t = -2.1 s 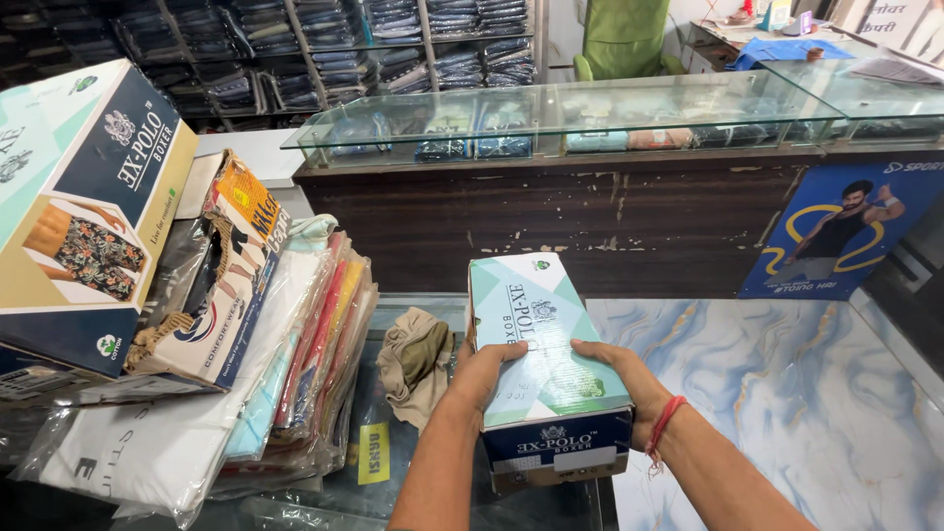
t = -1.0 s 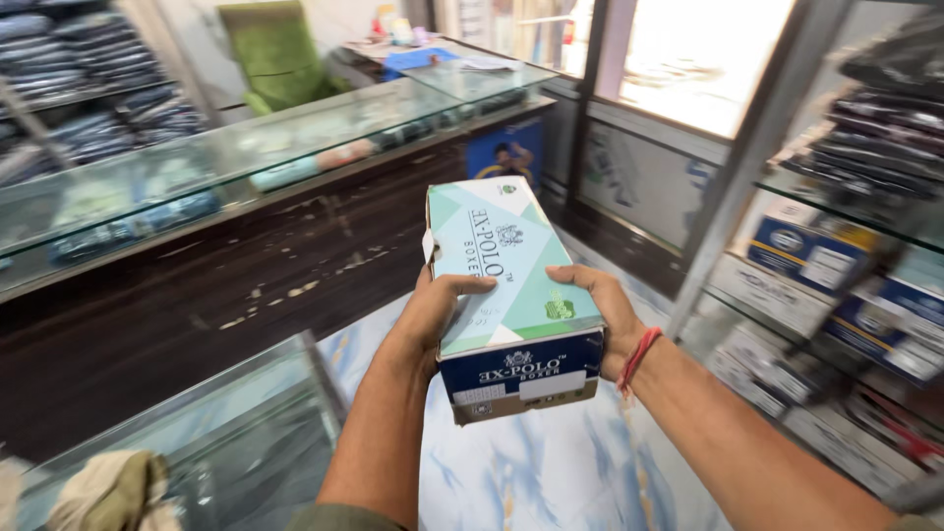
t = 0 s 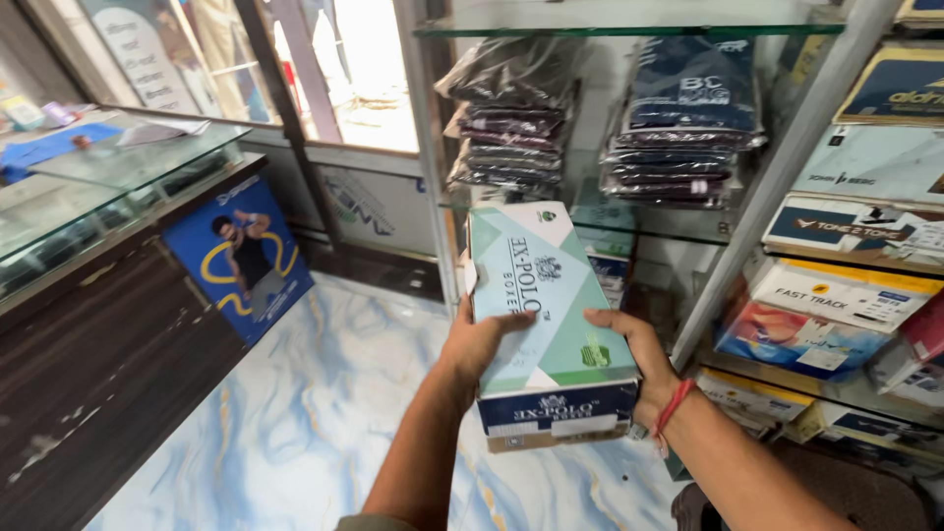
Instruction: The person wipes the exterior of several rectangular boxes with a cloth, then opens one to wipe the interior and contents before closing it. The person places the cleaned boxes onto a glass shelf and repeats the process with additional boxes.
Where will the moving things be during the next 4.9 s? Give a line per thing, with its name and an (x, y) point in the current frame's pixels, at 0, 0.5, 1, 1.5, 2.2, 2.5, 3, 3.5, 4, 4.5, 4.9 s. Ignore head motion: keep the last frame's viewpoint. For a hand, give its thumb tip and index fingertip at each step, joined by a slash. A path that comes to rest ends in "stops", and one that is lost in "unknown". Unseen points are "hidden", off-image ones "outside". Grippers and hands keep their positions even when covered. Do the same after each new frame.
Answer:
mint and navy EX-POLO boxer box with brown base: (543, 324) (635, 322) (634, 310) (645, 304) (693, 339) (687, 349) (683, 310) (666, 281) (669, 254) stops
left hand: (532, 321)/(505, 295) (629, 319)/(600, 295) (631, 310)/(605, 279) (637, 306)/(612, 274) (673, 335)/(650, 336) (641, 351)/(623, 366) (677, 318)/(654, 316) (659, 286)/(659, 281) (671, 263)/(674, 257) (674, 248)/(674, 245) (666, 255)/(661, 265)
right hand: (589, 315)/(556, 325) (680, 326)/(650, 337) (675, 340)/(660, 334) (674, 330)/(668, 324) (706, 390)/(722, 366) (680, 382)/(706, 355) (669, 328)/(697, 299) (664, 297)/(666, 282) (668, 277)/(669, 266) (671, 259)/(672, 250) (653, 284)/(657, 278)

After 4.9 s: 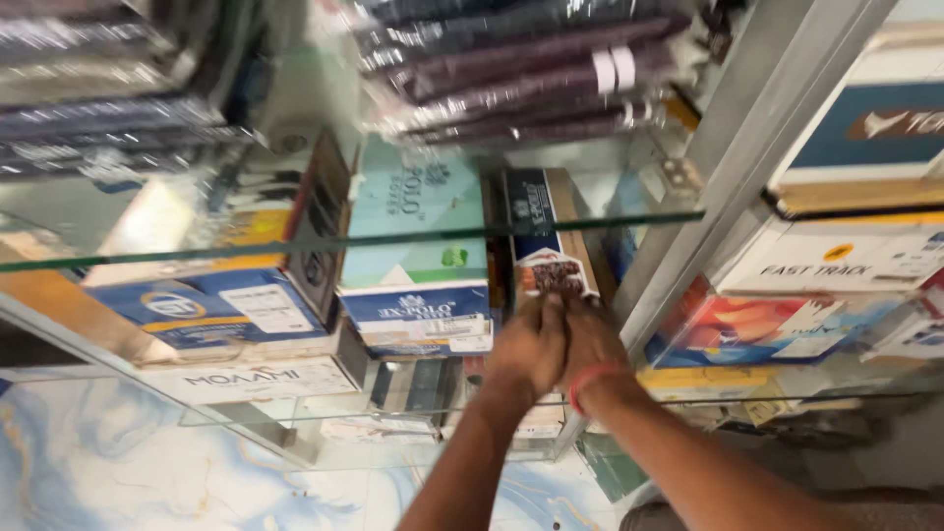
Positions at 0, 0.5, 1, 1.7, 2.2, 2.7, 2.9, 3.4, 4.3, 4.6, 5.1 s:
mint and navy EX-POLO boxer box with brown base: (549, 251) (549, 271) (549, 271) hidden hidden hidden hidden hidden hidden hidden hidden
left hand: (552, 299)/(548, 302) (450, 487)/(462, 409) unknown
right hand: (542, 336)/(547, 312) (471, 451)/(471, 385) unknown

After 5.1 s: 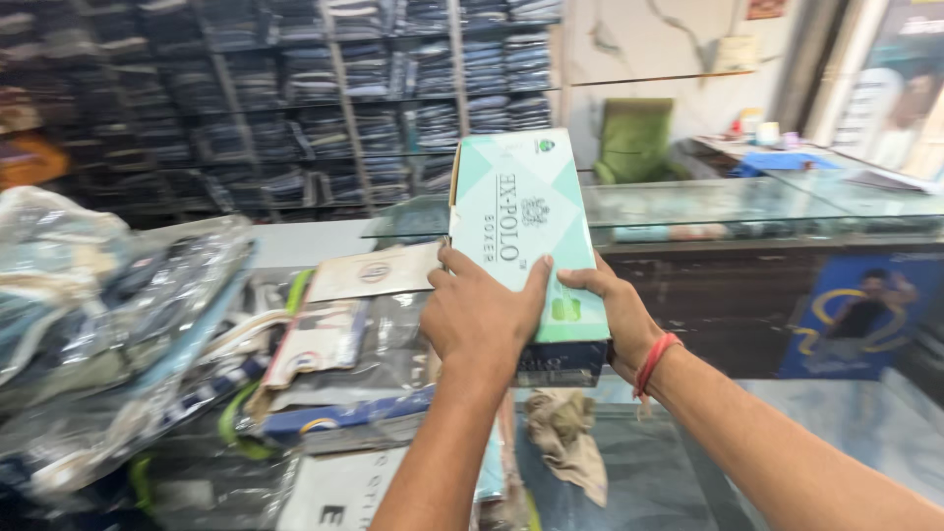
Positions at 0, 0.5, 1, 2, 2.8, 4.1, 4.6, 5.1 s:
mint and navy EX-POLO boxer box: (524, 248) (655, 408) (655, 452) (654, 448) (660, 459) outside outside outside
left hand: (547, 265)/(434, 260) (688, 430)/(586, 397) (675, 473)/(652, 430) (661, 458)/(638, 429) (683, 465)/(611, 425) outside outside outside
right hand: (566, 277)/(552, 244) (702, 446)/(684, 408) (677, 474)/(674, 435) (671, 457)/(663, 428) (677, 448)/(683, 462) outside outside outside

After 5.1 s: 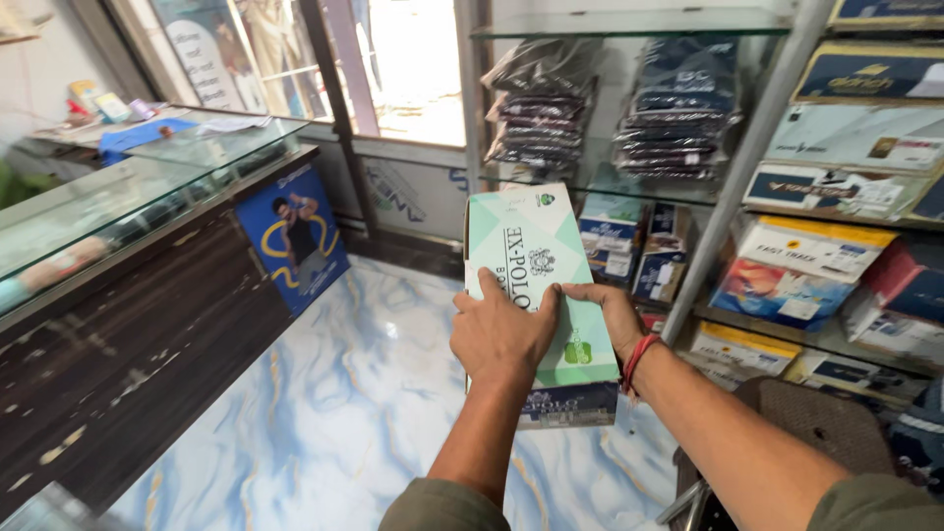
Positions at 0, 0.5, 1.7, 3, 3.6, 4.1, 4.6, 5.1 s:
mint and navy EX-POLO boxer box: (538, 298) (635, 279) (684, 272) (678, 231) (668, 219) (672, 206) (679, 198) (671, 203)
left hand: (557, 293)/(479, 274) (661, 268)/(586, 248) (699, 258)/(647, 245) (680, 224)/(661, 211) (666, 219)/(659, 213) (671, 200)/(669, 206) (677, 191)/(672, 189) (670, 201)/(664, 192)
right hand: (571, 288)/(548, 292) (668, 274)/(643, 277) (706, 290)/(690, 291) (699, 230)/(704, 227) (670, 266)/(672, 230) (676, 232)/(679, 213) (689, 195)/(685, 197) (678, 206)/(678, 199)

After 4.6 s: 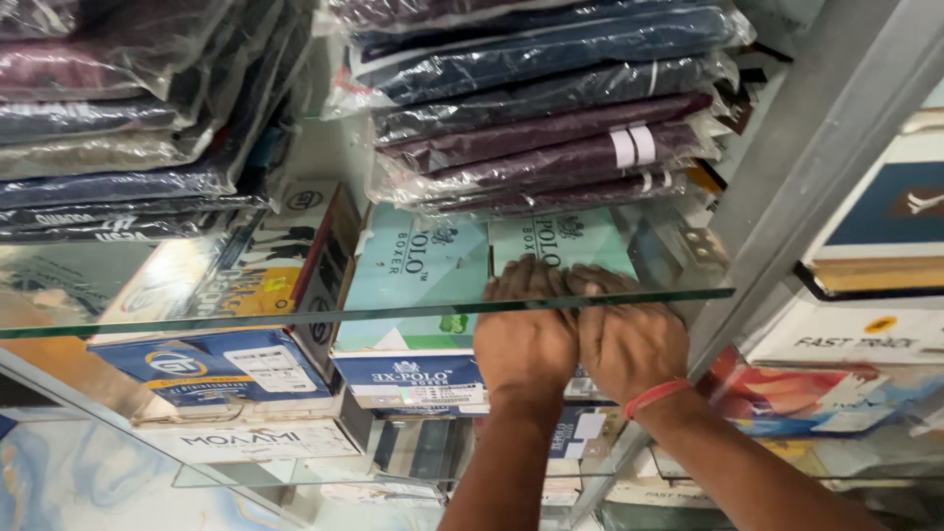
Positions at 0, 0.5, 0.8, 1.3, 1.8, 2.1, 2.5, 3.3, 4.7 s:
mint and navy EX-POLO boxer box: (563, 288) (546, 293) (568, 360) (612, 375) (612, 375) (612, 375) (612, 375) (612, 375) hidden
left hand: (554, 279)/(539, 263) (544, 302)/(523, 264) (536, 476)/(517, 400) outside unknown
right hand: (589, 292)/(577, 279) (566, 306)/(561, 273) (550, 434)/(549, 379) outside unknown

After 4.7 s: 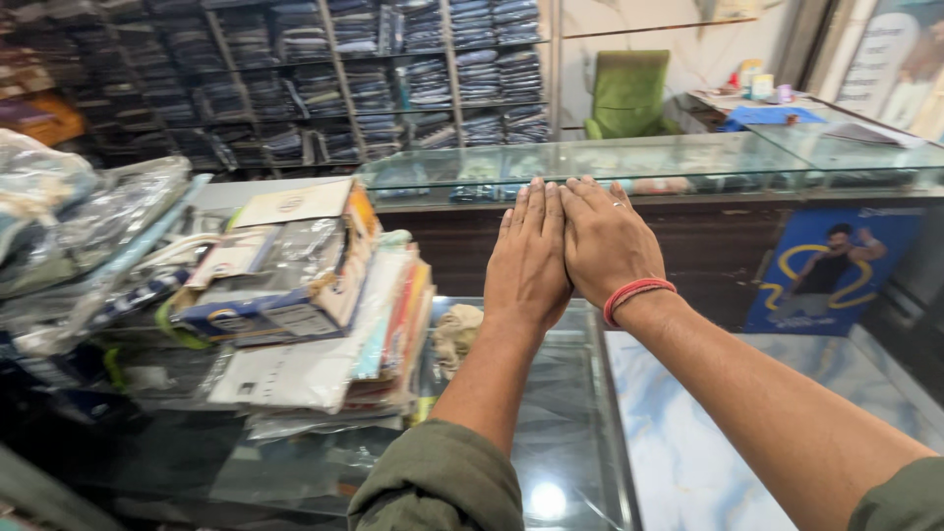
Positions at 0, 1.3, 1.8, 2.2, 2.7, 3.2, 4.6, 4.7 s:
left hand: (559, 238)/(553, 184) (269, 268)/(249, 226) (269, 268)/(261, 256) (266, 266)/(265, 265) (245, 240)/(182, 231) (270, 242)/(193, 248) (263, 244)/(189, 249) (262, 244)/(195, 253)
right hand: (569, 213)/(562, 187) (272, 244)/(272, 225) (288, 260)/(295, 247) (280, 258)/(291, 258) (272, 251)/(292, 226) (285, 248)/(355, 220) (290, 252)/(369, 250) (291, 254)/(369, 250)

